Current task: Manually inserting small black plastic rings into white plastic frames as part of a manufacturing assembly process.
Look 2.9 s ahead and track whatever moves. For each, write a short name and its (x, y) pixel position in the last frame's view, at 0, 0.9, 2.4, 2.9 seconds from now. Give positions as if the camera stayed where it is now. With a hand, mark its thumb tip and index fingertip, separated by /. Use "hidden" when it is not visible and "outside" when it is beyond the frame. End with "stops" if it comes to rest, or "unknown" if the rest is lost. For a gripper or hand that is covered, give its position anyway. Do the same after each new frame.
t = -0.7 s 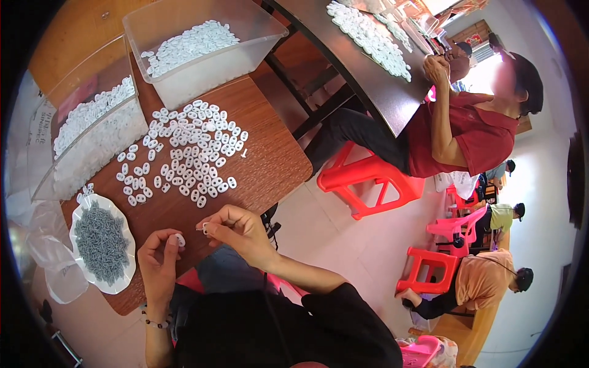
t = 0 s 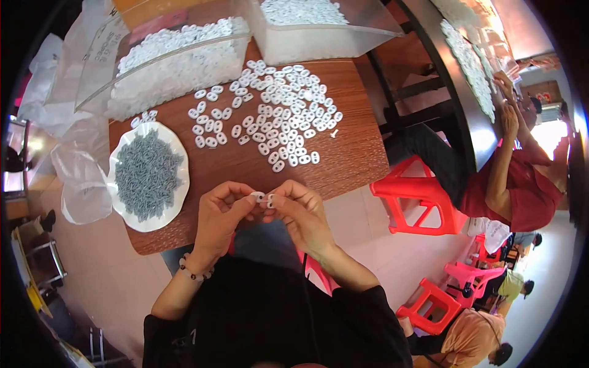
white oval plastic frame: (271, 201) (267, 197) (260, 202) (255, 208)
left hand: (252, 197)/(254, 193) (253, 202)/(260, 199) (242, 204)/(250, 194) (247, 209)/(252, 199)
right hand: (277, 199)/(273, 202) (274, 191)/(271, 197) (265, 201)/(264, 201) (260, 205)/(260, 205)

